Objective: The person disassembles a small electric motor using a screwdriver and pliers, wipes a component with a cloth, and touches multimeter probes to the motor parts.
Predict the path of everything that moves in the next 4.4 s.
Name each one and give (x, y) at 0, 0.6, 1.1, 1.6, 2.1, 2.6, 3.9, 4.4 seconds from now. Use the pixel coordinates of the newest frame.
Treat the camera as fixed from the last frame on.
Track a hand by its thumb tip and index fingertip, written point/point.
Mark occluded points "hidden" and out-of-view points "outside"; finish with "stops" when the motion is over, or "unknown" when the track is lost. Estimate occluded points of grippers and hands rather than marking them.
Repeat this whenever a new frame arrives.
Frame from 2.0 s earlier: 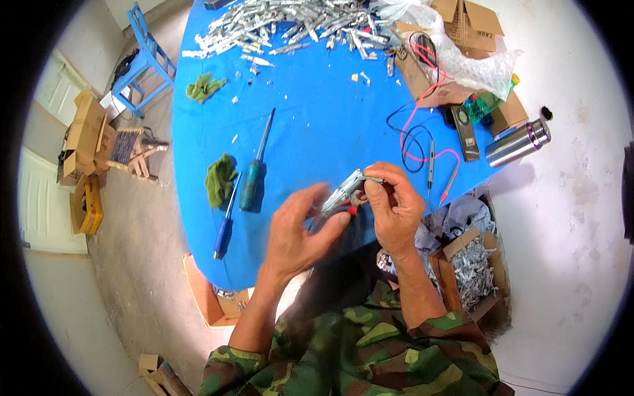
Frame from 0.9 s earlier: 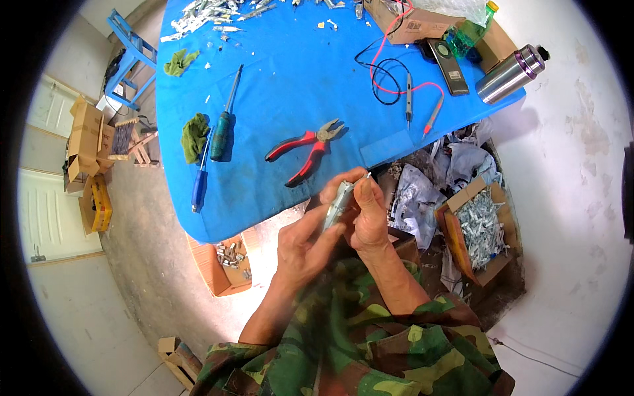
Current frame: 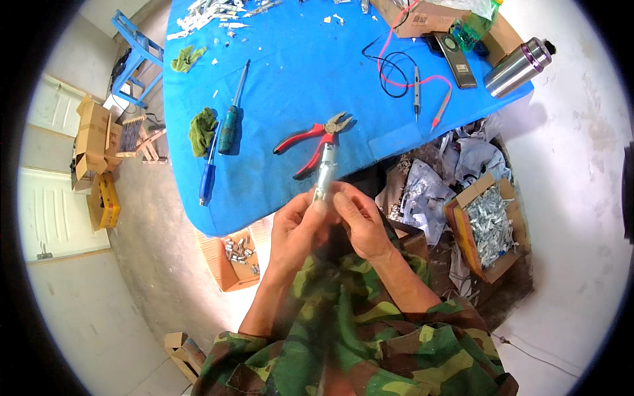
slender silver metal component: (325, 176) (339, 188) (342, 186) (342, 181) (337, 177) (338, 179) (331, 186) (327, 162)
green wiping cloth: (203, 131) (203, 131) (203, 131) (203, 131) (203, 123) (329, 179) (344, 152) (339, 174)
left hand: (319, 202)/(330, 198) (327, 219)/(331, 219) (294, 202)/(291, 197) (235, 167)/(229, 161) (200, 135)/(193, 118) (312, 195)/(315, 176) (336, 154)/(337, 147) (333, 191)/(333, 183)
right hand: (338, 194)/(321, 185) (344, 195)/(336, 187) (346, 196)/(341, 185) (349, 192)/(342, 179) (343, 197)/(332, 185) (346, 194)/(334, 186) (329, 198)/(332, 196) (328, 203)/(326, 197)

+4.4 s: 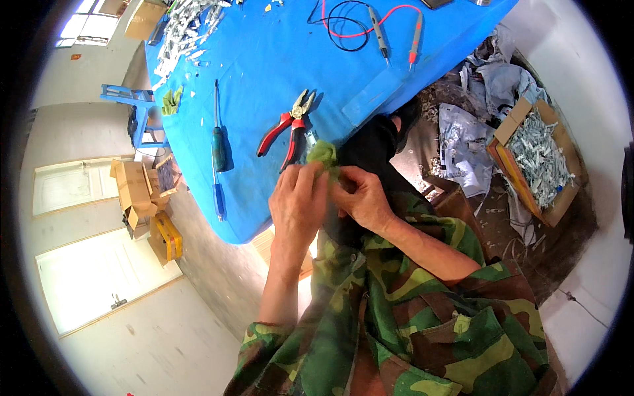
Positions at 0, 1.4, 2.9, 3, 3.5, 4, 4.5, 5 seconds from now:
slender silver metal component: (315, 146) (323, 170) (324, 169) (325, 167) (327, 173) (316, 149) (328, 170) (312, 149)
green wiping cloth: (322, 155) (306, 141) (309, 143) (304, 146) (313, 145) (326, 168) (314, 151) (324, 168)
left hand: (323, 174)/(319, 167) (308, 157)/(303, 150) (304, 150)/(302, 144) (305, 161)/(301, 153) (315, 154)/(312, 149) (328, 185)/(326, 176) (310, 155)/(306, 150) (328, 184)/(326, 176)

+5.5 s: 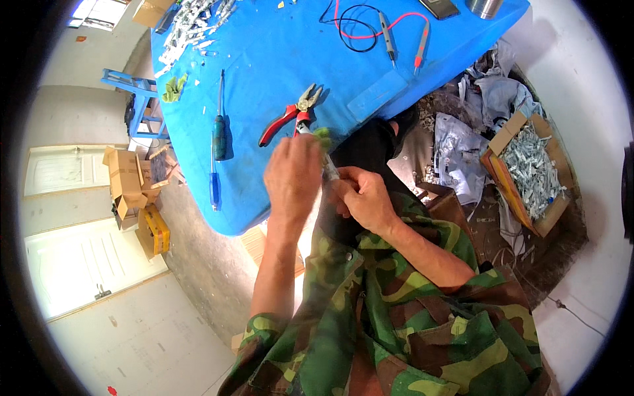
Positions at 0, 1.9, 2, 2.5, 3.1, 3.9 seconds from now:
slender silver metal component: (328, 166) (336, 174) (335, 171) (334, 151) (342, 154) (344, 148)
green wiping cloth: (321, 140) (328, 150) (326, 145) (236, 154) (195, 148) (194, 149)
red-handled pliers: (296, 114) (296, 114) (296, 114) (296, 114) (296, 114) (262, 99)
left hand: (315, 146)/(309, 141) (325, 161)/(320, 155) (322, 157)/(318, 151) (228, 156)/(224, 151) (198, 156)/(188, 148) (270, 115)/(256, 104)
right hand: (335, 182)/(328, 179) (340, 186)/(342, 174) (340, 186)/(342, 174) (347, 182)/(339, 174) (351, 174)/(340, 164) (347, 163)/(341, 161)

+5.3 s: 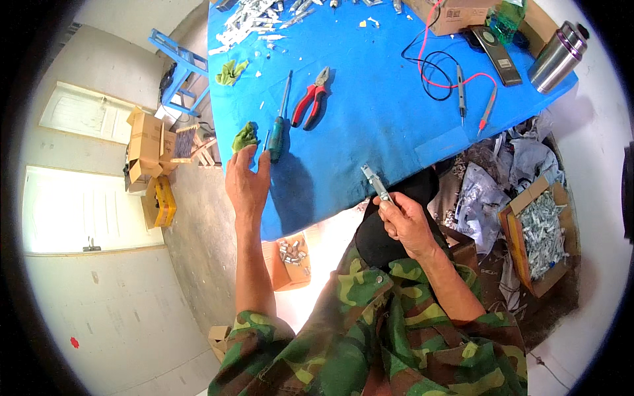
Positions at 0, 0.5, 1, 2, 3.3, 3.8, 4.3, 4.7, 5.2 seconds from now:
large green-handled screwdriver: (280, 117) (277, 122) (312, 226) (313, 230) (322, 233) (323, 236) (336, 243) (333, 241) (325, 232)
left hand: (267, 152)/(255, 145) (275, 142)/(265, 136) (291, 248)/(285, 231) (289, 257)/(287, 238) (296, 263)/(304, 234) (304, 264)/(305, 236) (319, 270)/(319, 245) (319, 266)/(318, 241) (306, 253)/(304, 232)

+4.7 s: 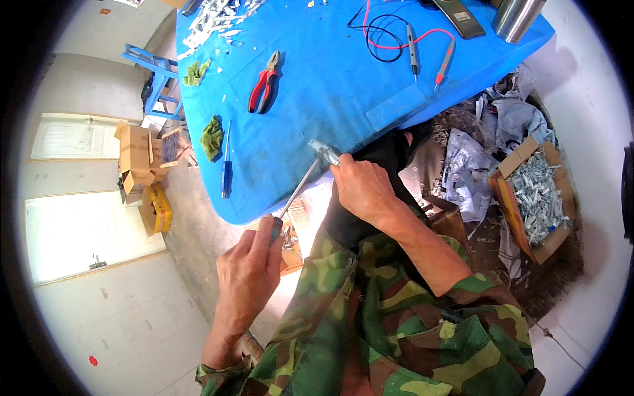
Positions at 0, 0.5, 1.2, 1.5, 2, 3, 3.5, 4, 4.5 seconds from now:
large green-handled screwdriver: (281, 215) (274, 207) (273, 206) (270, 198) (269, 199) (265, 210) (262, 207) (264, 210) (267, 211)
left hand: (278, 243)/(272, 218) (265, 231)/(262, 211) (266, 232)/(260, 211) (256, 225)/(255, 203) (253, 226)/(255, 201) (255, 235)/(251, 216) (252, 234)/(250, 207) (251, 233)/(253, 209) (254, 236)/(255, 211)

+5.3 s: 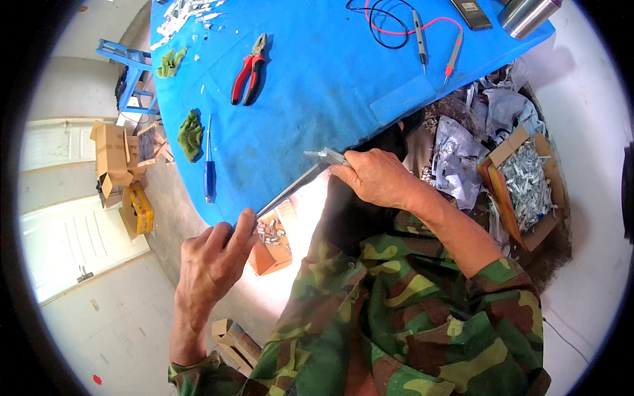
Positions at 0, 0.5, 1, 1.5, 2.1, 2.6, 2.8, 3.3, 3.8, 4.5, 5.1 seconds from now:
slender silver metal component: (333, 157) (335, 160) (333, 158) (335, 160) (338, 152) (340, 151) (340, 149) (352, 164) (378, 145) (388, 154) (393, 158)
large green-handled screwdriver: (260, 214) (263, 216) (265, 217) (269, 215) (289, 215) (308, 205) (313, 205) (295, 223) (302, 233) (319, 233) (326, 233)
left hand: (248, 241)/(248, 214) (252, 239)/(251, 215) (255, 241)/(253, 217) (260, 238)/(258, 216) (283, 231)/(280, 215) (297, 217)/(305, 211) (301, 216)/(310, 212) (282, 232)/(291, 226) (294, 253)/(297, 236) (314, 257)/(306, 236) (323, 257)/(314, 236)
right hand: (333, 172)/(353, 174) (335, 173)/(355, 175) (336, 173)/(353, 173) (335, 175)/(354, 176) (335, 169)/(348, 175) (337, 167)/(356, 182) (337, 163)/(354, 180) (357, 156)/(346, 171) (386, 146)/(374, 136) (393, 158)/(395, 146) (398, 161)/(402, 149)

